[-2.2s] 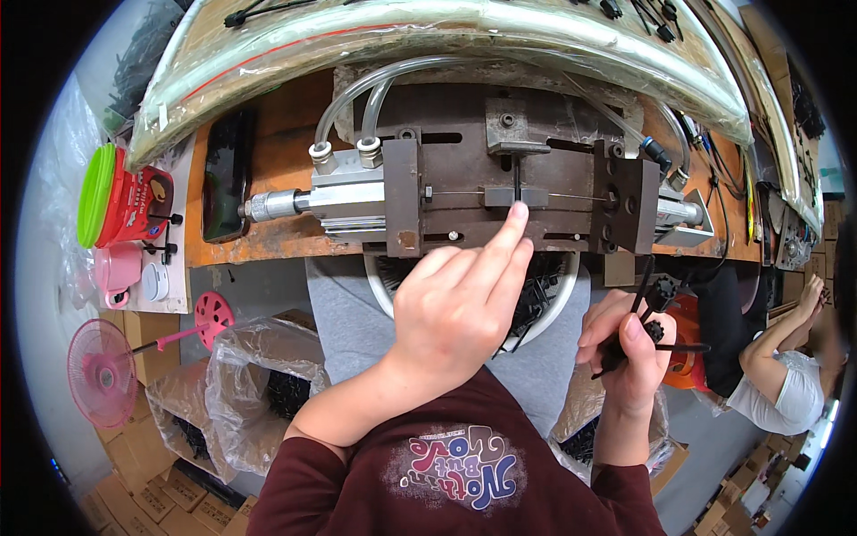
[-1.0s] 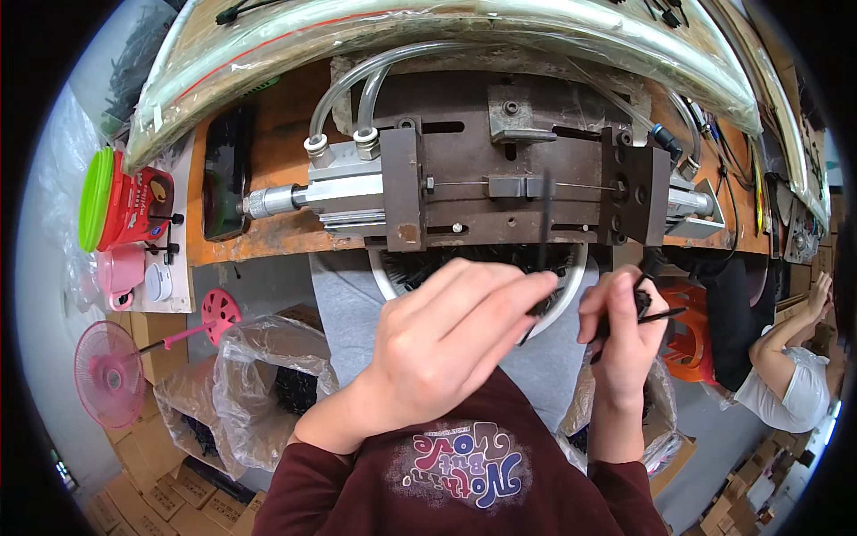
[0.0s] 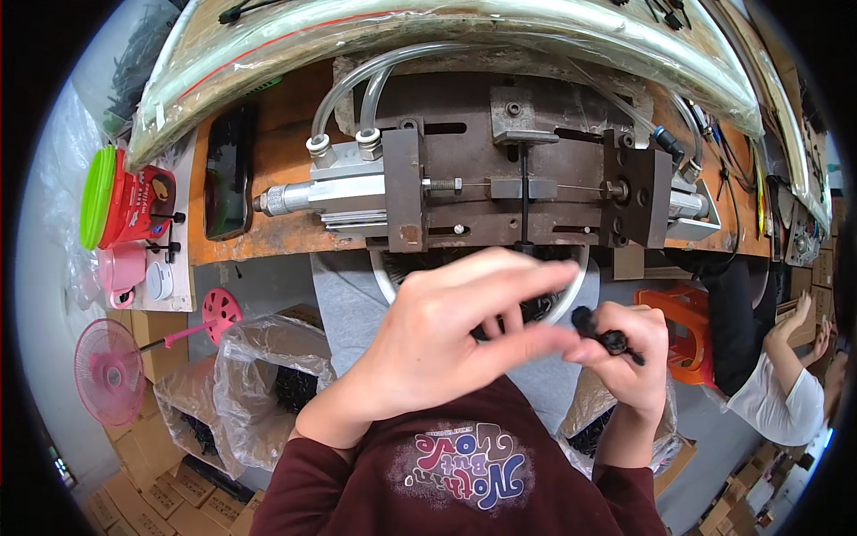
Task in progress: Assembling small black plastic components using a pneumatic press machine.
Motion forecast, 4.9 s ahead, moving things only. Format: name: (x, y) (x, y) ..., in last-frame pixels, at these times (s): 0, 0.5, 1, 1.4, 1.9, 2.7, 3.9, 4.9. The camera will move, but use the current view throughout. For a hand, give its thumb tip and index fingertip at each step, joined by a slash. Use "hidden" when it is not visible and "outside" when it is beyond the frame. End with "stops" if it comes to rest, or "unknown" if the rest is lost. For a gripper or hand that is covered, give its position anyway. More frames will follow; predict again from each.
bunch of black plastic stem parts: (607, 338) (663, 337) (676, 344) hidden hidden hidden hidden hidden
black plastic stem part: hidden (521, 216) (525, 192) (525, 228) hidden hidden hidden hidden
black plastic stem part: hidden hidden hidden (612, 341) (549, 232) (525, 192) hidden hidden
black plastic stem part: hidden hidden hidden hidden (637, 359) (632, 337) (530, 190) (531, 231)
left hand: (544, 344)/(560, 286) (518, 311)/(527, 276) (523, 272)/(527, 241) (563, 432)/(580, 376) (505, 299)/(521, 244) (527, 275)/(531, 241) (520, 272)/(523, 250) (540, 326)/(539, 294)
right hand: (551, 358)/(590, 346) (708, 326)/(656, 314) (731, 358)/(664, 325) (556, 375)/(546, 355) (618, 359)/(621, 265) (659, 296)/(610, 321) outside unknown

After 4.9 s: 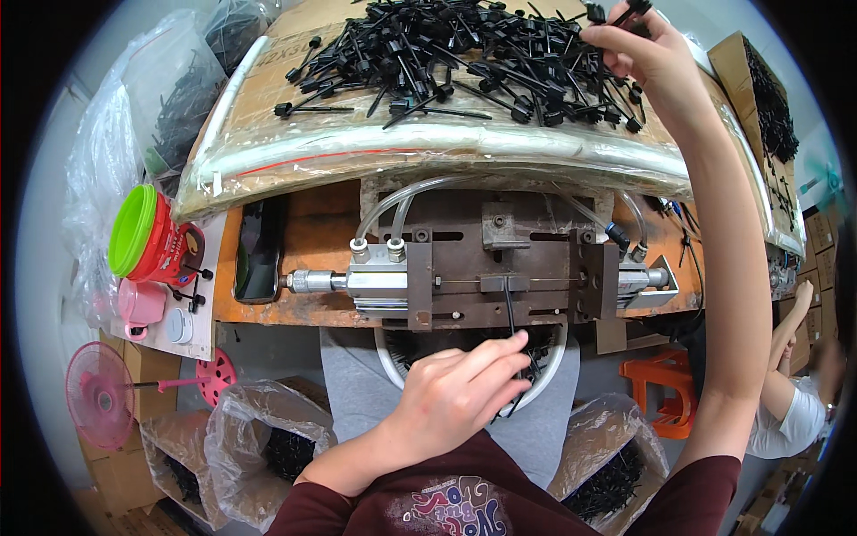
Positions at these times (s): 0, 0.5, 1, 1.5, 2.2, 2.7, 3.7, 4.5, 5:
bunch of black plastic stem parts: (621, 17) (543, 380) (605, 345) (590, 357) (588, 316) hidden hidden hidden hidden
black plastic stem part: hidden (522, 308) (508, 300) (505, 281) hidden hidden hidden hidden hidden
black plastic stem part: hidden hidden hidden hidden (515, 313) (506, 283) hidden hidden hidden
black plastic stem part: hidden hidden hidden hidden hidden (589, 325) (504, 285) (499, 296) hidden
left hand: (519, 387)/(517, 361) (516, 373)/(505, 313) (497, 363)/(506, 339) (502, 346)/(509, 323) (508, 376)/(513, 350) (498, 348)/(504, 324) (511, 434)/(513, 407) (506, 429)/(507, 416) (496, 428)/(501, 417)
right hand: (588, 30)/(604, 24) (532, 346)/(525, 306) (580, 319)/(586, 302) (570, 335)/(583, 328) (573, 329)/(573, 307) (548, 371)/(588, 321) (506, 351)/(508, 335) (522, 268)/(541, 251) (532, 79)/(556, 62)

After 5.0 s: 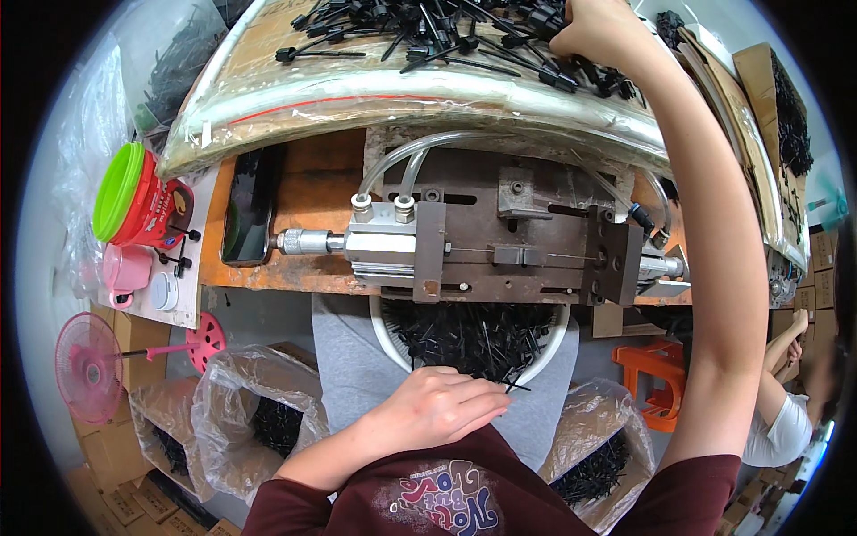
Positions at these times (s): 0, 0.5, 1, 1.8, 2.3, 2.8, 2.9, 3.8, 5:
bunch of black plastic stem parts: (553, 20) (630, 21) (662, 26) (618, 222) (618, 287) (660, 339) (655, 353) (597, 376) (591, 362)
black plastic stem part: hidden hidden hidden hidden (540, 289) (521, 254) (521, 254) hidden hidden
black plastic stem part: hidden hidden hidden hidden hidden hidden hidden (539, 336) (517, 286)
left hand: (496, 412)/(502, 400) (498, 413)/(499, 399) (505, 434)/(505, 400) (516, 319)/(537, 291) (509, 378)/(537, 352) (514, 324)/(521, 301) (513, 325)/(520, 303) (520, 401)/(531, 351) (545, 432)/(559, 386)
right hand: (560, 47)/(586, 34) (637, 42)/(645, 35) (642, 35)/(652, 36) (616, 220)/(580, 227) (594, 295)/(573, 300) (626, 330)/(629, 312) (628, 334)/(635, 310) (605, 313)/(614, 299) (583, 318)/(601, 306)

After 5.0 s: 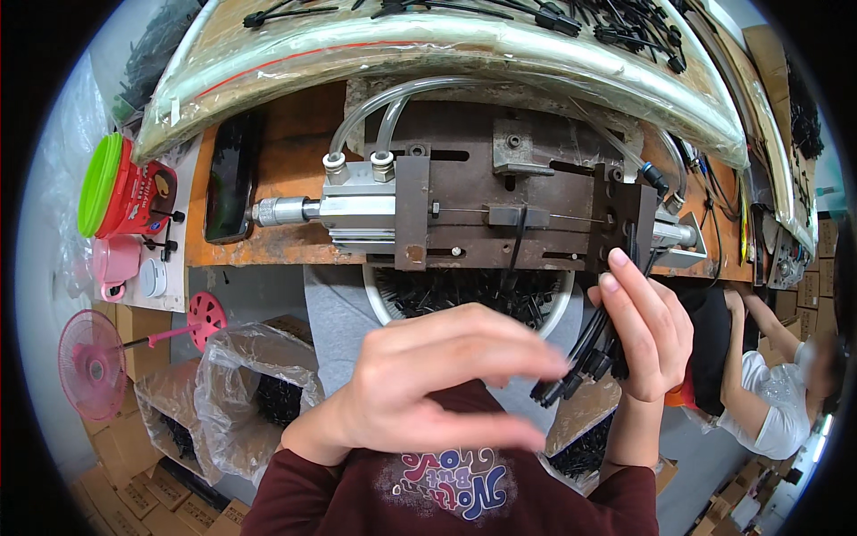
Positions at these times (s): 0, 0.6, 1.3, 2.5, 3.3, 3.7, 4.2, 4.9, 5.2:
bunch of black plastic stem parts: (599, 338) (618, 329) (613, 323) (623, 307) (660, 332) (586, 349) (613, 327) (577, 337) hidden
black plastic stem part: hidden (526, 246) (519, 222) hidden hidden hidden hidden hidden hidden
left hand: (547, 419)/(563, 368) (504, 323)/(520, 295) (515, 317)/(528, 278) (524, 340)/(543, 306) (510, 294)/(517, 267) (553, 400)/(570, 350) (513, 296)/(518, 269) (551, 377)/(564, 336) (517, 316)/(527, 279)
right hand: (589, 288)/(611, 275) (618, 277)/(633, 256) (610, 289)/(629, 272) (576, 305)/(611, 267) (641, 316)/(664, 304) (566, 330)/(580, 306) (597, 332)/(602, 288) (550, 331)/(565, 311) (555, 357)/(620, 294)

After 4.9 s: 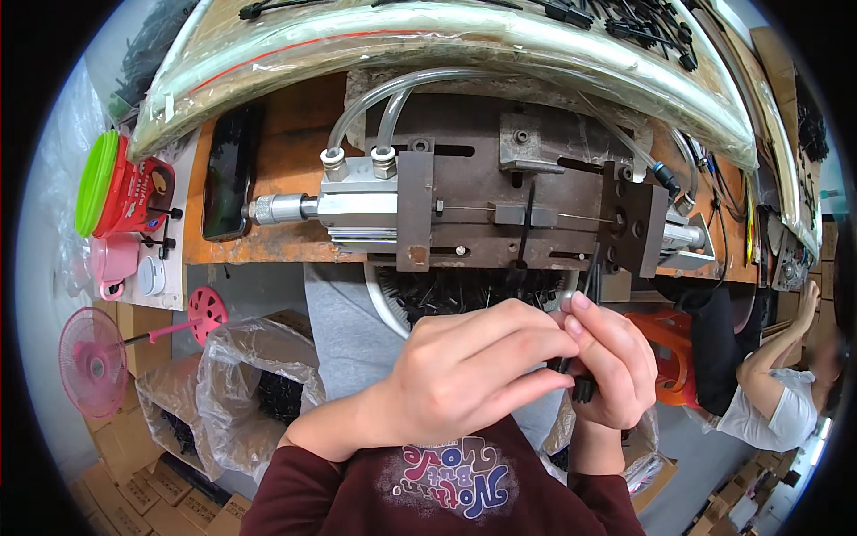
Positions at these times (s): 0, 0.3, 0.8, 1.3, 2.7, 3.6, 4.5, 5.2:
black plastic stem part: hidden (518, 227) (529, 215) (525, 247) hidden hidden hidden hidden
black plastic stem part: hidden (634, 333) (625, 300) (565, 258) hidden hidden hidden hidden
black plastic stem part: hidden hidden hidden hidden hidden hidden (685, 110) (533, 213)
left hand: (556, 382)/(571, 341) (523, 318)/(534, 281) (520, 293)/(526, 267) (505, 328)/(513, 305) (482, 361)/(489, 343) (483, 365)/(489, 346) (516, 364)/(526, 335) (514, 309)/(530, 280)
right hand: (556, 334)/(572, 315) (561, 362)/(629, 299) (550, 348)/(605, 321) (544, 311)/(560, 294) outside (616, 16)/outside (674, 87)/(656, 84) (601, 8)/outside

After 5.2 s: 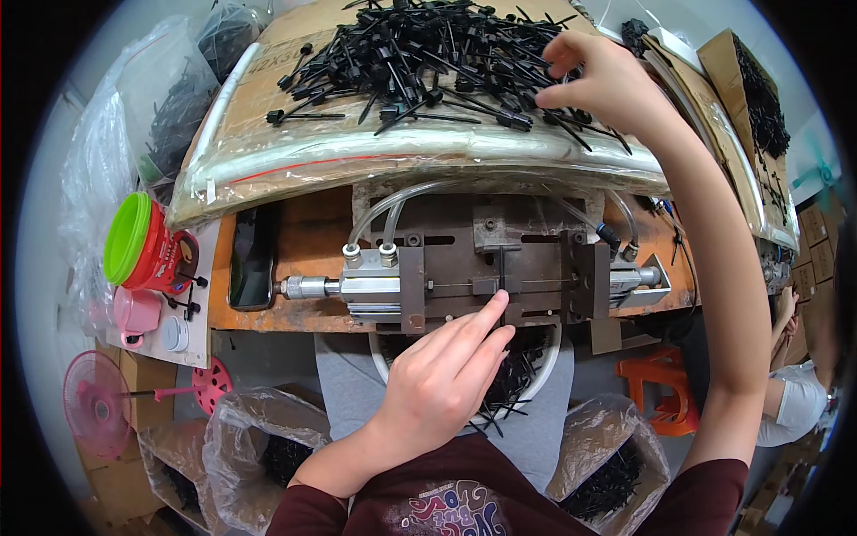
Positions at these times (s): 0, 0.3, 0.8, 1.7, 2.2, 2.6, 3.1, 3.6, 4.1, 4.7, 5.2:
bunch of black plastic stem parts: hidden (556, 96) (576, 78) (677, 58) (626, 310) (630, 323) (619, 345) (557, 359) (589, 374) (571, 377) (589, 371)
black plastic stem part: hidden hidden hidden hidden (545, 341) (497, 305) (498, 286) (500, 314) hidden hidden hidden
black plastic stem part: hidden hidden hidden hidden hidden hidden hidden hidden hidden (562, 400) (498, 289)
left hand: (495, 359)/(503, 333) (499, 351)/(504, 331) (500, 347)/(500, 329) (492, 346)/(497, 328) (514, 415)/(518, 340) (492, 372)/(500, 345) (498, 349)/(502, 327) (536, 413)/(543, 378) (495, 354)/(504, 329) (541, 427)/(559, 370) (489, 357)/(501, 330)
right hand: (548, 98)/(553, 59) (533, 98)/(539, 72) (547, 63)/(555, 62) (673, 50)/(657, 50) (596, 299)/(601, 290) (611, 309)/(612, 304) (593, 347)/(606, 329) (545, 383)/(546, 356) (574, 347)/(595, 341) (565, 366)/(575, 360) (565, 352)/(583, 343)

